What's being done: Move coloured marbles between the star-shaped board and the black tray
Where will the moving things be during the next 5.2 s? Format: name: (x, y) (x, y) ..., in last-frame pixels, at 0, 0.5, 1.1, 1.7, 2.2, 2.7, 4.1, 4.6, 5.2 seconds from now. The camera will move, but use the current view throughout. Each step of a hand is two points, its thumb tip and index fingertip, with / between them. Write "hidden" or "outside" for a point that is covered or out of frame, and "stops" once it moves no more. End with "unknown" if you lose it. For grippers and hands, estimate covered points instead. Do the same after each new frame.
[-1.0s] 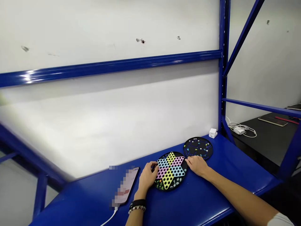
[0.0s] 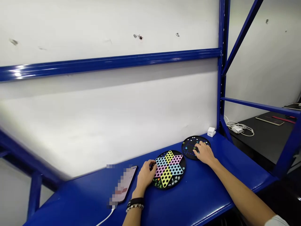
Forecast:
round Chinese checkers board with multicoloured star: (168, 168) (168, 168) (170, 164) (170, 162) (172, 163) (174, 168) (171, 172) stops
left hand: (155, 164)/(156, 163) (155, 164)/(156, 163) (156, 163)/(156, 166) (155, 167)/(156, 169) (156, 164)/(157, 160) (157, 163)/(153, 173) (160, 162)/(156, 172) stops
right hand: (194, 150)/(195, 148) (181, 182)/(183, 174) (184, 162)/(187, 164) (181, 165)/(186, 163) (182, 165)/(188, 161) (183, 163)/(188, 161) (183, 159)/(184, 163) stops

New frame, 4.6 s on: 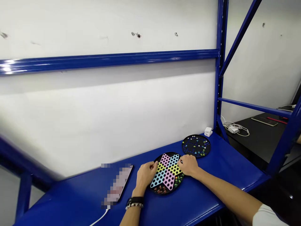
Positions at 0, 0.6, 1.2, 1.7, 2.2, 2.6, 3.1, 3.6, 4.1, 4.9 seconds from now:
right hand: (180, 160)/(182, 165) (181, 159)/(182, 163) (180, 159)/(183, 164) (189, 147)/(191, 153) (189, 149)/(191, 150) (179, 161)/(180, 161) (182, 163)/(180, 164) (183, 163)/(183, 164) (187, 149)/(189, 151) (178, 165)/(182, 163)

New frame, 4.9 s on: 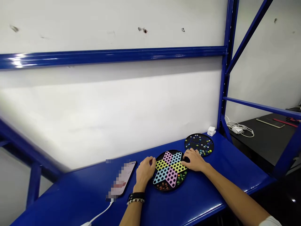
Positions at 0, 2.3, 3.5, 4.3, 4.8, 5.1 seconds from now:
left hand: (154, 158)/(154, 164) (160, 163)/(160, 163) unknown
right hand: (180, 162)/(184, 161) (182, 160)/(188, 166) (183, 160)/(188, 166) (179, 149)/(182, 158) (177, 152)/(177, 159) (180, 151)/(182, 157)

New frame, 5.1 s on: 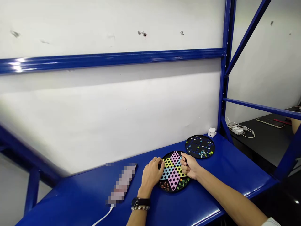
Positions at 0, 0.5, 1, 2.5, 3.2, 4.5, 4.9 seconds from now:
round Chinese checkers board with multicoloured star: (174, 170) (174, 170) (174, 170) (174, 170) (175, 170) (181, 172) (181, 172)
left hand: (164, 161)/(164, 164) (163, 166)/(162, 170) (163, 164)/(161, 175) (170, 162)/(170, 165) (170, 164)/(169, 166) (165, 164)/(163, 167) (164, 165)/(165, 167)
right hand: (181, 153)/(184, 159) (181, 153)/(183, 160) (180, 154)/(183, 161) (200, 146)/(200, 148) (176, 171)/(178, 163) (177, 168)/(183, 167) (177, 168)/(184, 168)

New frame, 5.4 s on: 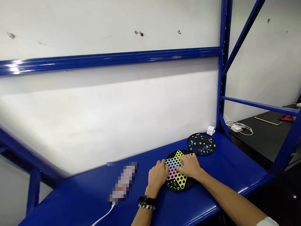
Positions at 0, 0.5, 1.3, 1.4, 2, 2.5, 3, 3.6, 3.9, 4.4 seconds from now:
left hand: (165, 164)/(165, 165) (167, 166)/(167, 171) (169, 163)/(165, 172) (169, 164)/(166, 171) (168, 169)/(167, 173) (166, 171)/(169, 170) (168, 169)/(169, 170) (169, 168)/(167, 170) (165, 166)/(165, 168) (163, 165)/(164, 168)

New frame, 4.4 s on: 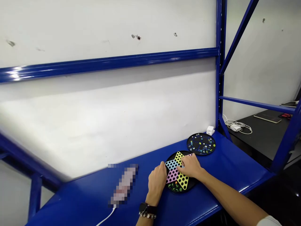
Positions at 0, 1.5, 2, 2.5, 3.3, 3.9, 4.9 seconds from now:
round Chinese checkers board with multicoloured star: (181, 171) (180, 172) (180, 172) (180, 172) (180, 172) (176, 166) (176, 171)
left hand: (164, 166)/(164, 169) (167, 159)/(168, 170) (185, 157)/(186, 159) (171, 155)/(175, 154) (173, 162)/(173, 169) (169, 164)/(171, 160) (159, 165)/(160, 169)
right hand: (178, 166)/(184, 167) (172, 158)/(174, 169) (181, 151)/(183, 160) (198, 140)/(201, 146) (179, 166)/(181, 158) (183, 158)/(187, 159) (185, 159)/(189, 162)

